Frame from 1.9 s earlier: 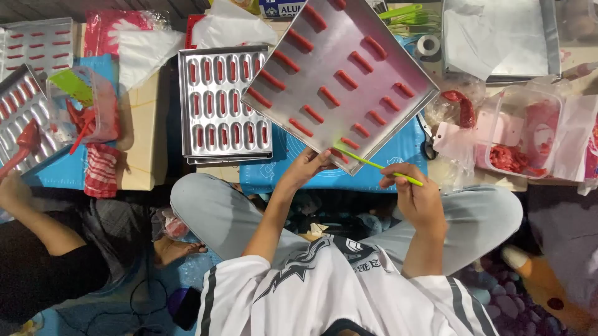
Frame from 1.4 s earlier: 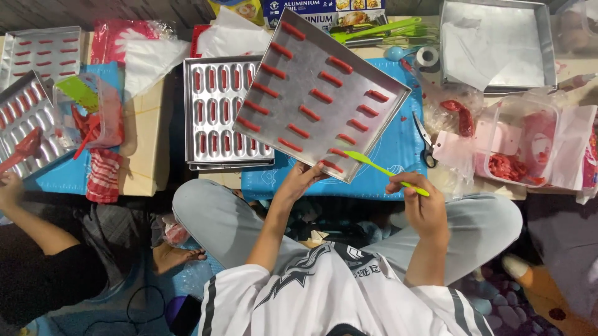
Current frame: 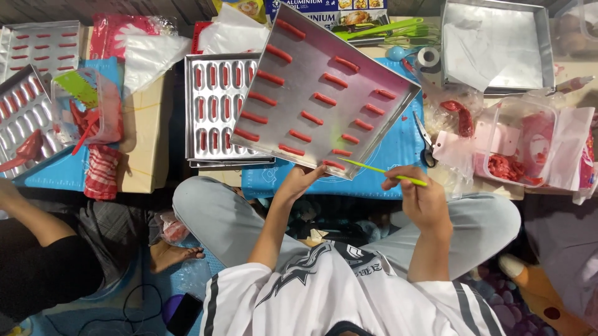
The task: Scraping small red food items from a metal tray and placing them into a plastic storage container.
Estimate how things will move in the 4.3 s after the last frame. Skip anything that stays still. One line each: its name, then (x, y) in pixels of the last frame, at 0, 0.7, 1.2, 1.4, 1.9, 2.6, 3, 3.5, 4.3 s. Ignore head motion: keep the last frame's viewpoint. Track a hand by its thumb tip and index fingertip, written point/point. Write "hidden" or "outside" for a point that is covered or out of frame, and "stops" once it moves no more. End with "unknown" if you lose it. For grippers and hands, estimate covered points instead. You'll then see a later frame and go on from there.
flat metal baking tray with red dough strips: (320, 95) (319, 99) (311, 102) (313, 101) (313, 100) (317, 122) (309, 122) (314, 137) (208, 78)
green silicone spatula: (381, 172) (377, 180) (394, 184) (397, 172) (394, 173) (366, 179) (389, 185) (386, 181) (425, 185)
left hand: (321, 171)/(319, 153) (325, 172)/(326, 155) (322, 171)/(325, 156) (322, 172)/(324, 156) (321, 174)/(321, 158) (323, 185)/(324, 172) (320, 186)/(321, 174) (318, 193)/(314, 175) (184, 138)/(173, 118)
right hand: (405, 183)/(387, 176) (385, 193)/(378, 192) (408, 196)/(398, 190) (413, 182)/(404, 178) (412, 183)/(402, 179) (378, 193)/(370, 189) (405, 202)/(393, 195) (397, 186)/(390, 185) (472, 183)/(450, 180)

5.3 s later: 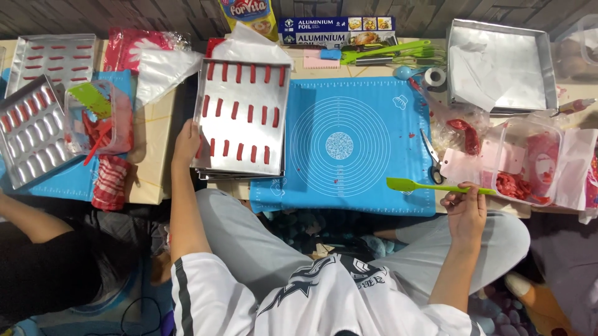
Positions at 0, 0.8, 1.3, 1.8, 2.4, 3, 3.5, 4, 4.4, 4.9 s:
flat metal baking tray with red dough strips: (241, 117) (239, 120) (239, 105) (306, 94) (341, 121) (333, 120) (331, 111) (331, 112) (332, 111) (332, 121)
green silicone spatula: (439, 188) (428, 187) (421, 188) (430, 156) (378, 110) (367, 118) (369, 133) (365, 132) (365, 132) (365, 142)
left hand: (195, 122)/(198, 119) (192, 127)/(195, 125) (194, 123)/(199, 117) (275, 132)/(273, 120) (309, 148)/(301, 137) (300, 145)/(294, 137) (297, 140)/(293, 135) (296, 142)/(293, 135) (300, 137)/(295, 134) (301, 136)/(296, 136)
right hand: (479, 187)/(465, 185) (464, 186)/(449, 184) (457, 185)/(442, 184) (475, 148)/(455, 152) (400, 129)/(394, 127) (385, 124)/(370, 121) (396, 130)/(375, 133) (386, 133)/(370, 135) (384, 134)/(370, 136) (380, 136)/(370, 142)

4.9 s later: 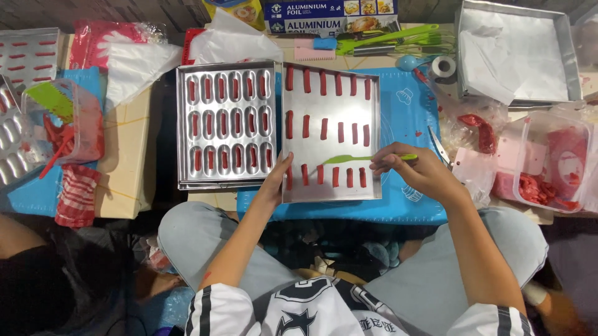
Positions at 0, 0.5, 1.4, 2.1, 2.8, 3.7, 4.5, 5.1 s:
flat metal baking tray with red dough strips: (331, 133) (352, 156) (363, 148) (361, 143) stops
green silicone spatula: (369, 159) (430, 128) (420, 134) (408, 131) (390, 136) (400, 128) (412, 130) (422, 126)
left hand: (294, 150)/(289, 146) (329, 188)/(329, 203) (317, 173)/(319, 175) (315, 185)/(321, 180) (312, 190)/(325, 177) (309, 193)/(326, 177) stops
right hand: (388, 152)/(375, 158) (507, 108)/(464, 118) (444, 122)/(424, 128) (421, 129)/(411, 129) (403, 139)/(393, 138) (412, 134)/(405, 131) (424, 135)/(419, 134) (434, 133)/(428, 123)

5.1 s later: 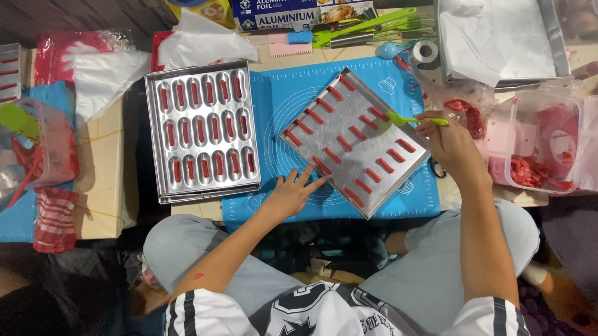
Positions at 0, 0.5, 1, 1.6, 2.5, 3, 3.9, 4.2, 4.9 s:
flat metal baking tray with red dough strips: (354, 142) (354, 142) (354, 142) (354, 142) (354, 142) (354, 142) (318, 138) (248, 134) (210, 128)
green silicone spatula: (416, 120) (413, 119) (409, 117) (409, 114) (404, 119) (426, 113) (458, 114) (453, 115) (454, 119)
left hand: (303, 194)/(324, 176) (306, 194)/(324, 176) (306, 195)/(325, 177) (306, 195)/(324, 177) (305, 186)/(318, 169) (304, 179)/(315, 171) (269, 153)/(282, 144) (193, 149)/(203, 139) (142, 140)/(151, 133)
right hand: (428, 127)/(421, 118) (426, 119)/(418, 117) (423, 116)/(413, 114) (424, 114)/(411, 111) (416, 121)/(407, 116) (451, 112)/(432, 108) (477, 115)/(466, 111) (472, 116)/(462, 111) (470, 120)/(462, 115)

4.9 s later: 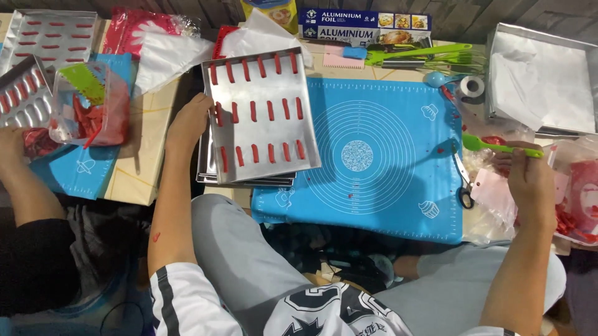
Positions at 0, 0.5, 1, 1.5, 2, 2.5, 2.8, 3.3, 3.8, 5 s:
flat metal baking tray with red dough strips: (262, 116) (247, 112) stops
green silicone spatula: (502, 148) (541, 148) outside outside outside outside (451, 139) (472, 147) (447, 145) (377, 166)
clear plastic container with red dough and pink scraper: (572, 194) (572, 194) (572, 194) (572, 194) (597, 198) (532, 147) (405, 151) (398, 149) (398, 158) (403, 146)
left hand: (203, 114)/(211, 109) (193, 116)/(200, 109) (327, 117)/(336, 108) (400, 197)/(409, 194) (390, 210)/(394, 206) (377, 189)/(387, 183) (369, 184)/(382, 164) (356, 187)/(370, 165) (368, 203)/(365, 170) (337, 188)/(359, 170)
right hand: (518, 151)/(511, 146) (571, 153)/(564, 145) outside outside outside (566, 186)/(583, 178) (442, 167)/(449, 162) (484, 169)/(485, 167) (449, 158)/(449, 146) (402, 179)/(384, 169)

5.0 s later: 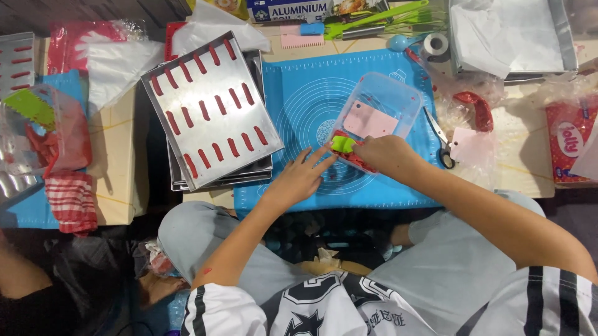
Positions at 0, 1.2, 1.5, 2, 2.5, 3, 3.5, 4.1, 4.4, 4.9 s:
green silicone spatula: (353, 147) (354, 147) (356, 149) (353, 150) (354, 150) (365, 137) (360, 142) (368, 151) (367, 151) (365, 159)
right hand: (380, 157)/(362, 150) (372, 155)/(365, 153) (376, 160)/(363, 154) (370, 154)/(359, 154) (369, 155)/(361, 151) (371, 133)/(370, 135) (371, 143)/(368, 144) (393, 157)/(375, 153) (383, 159)/(377, 161) (391, 161)/(370, 157)

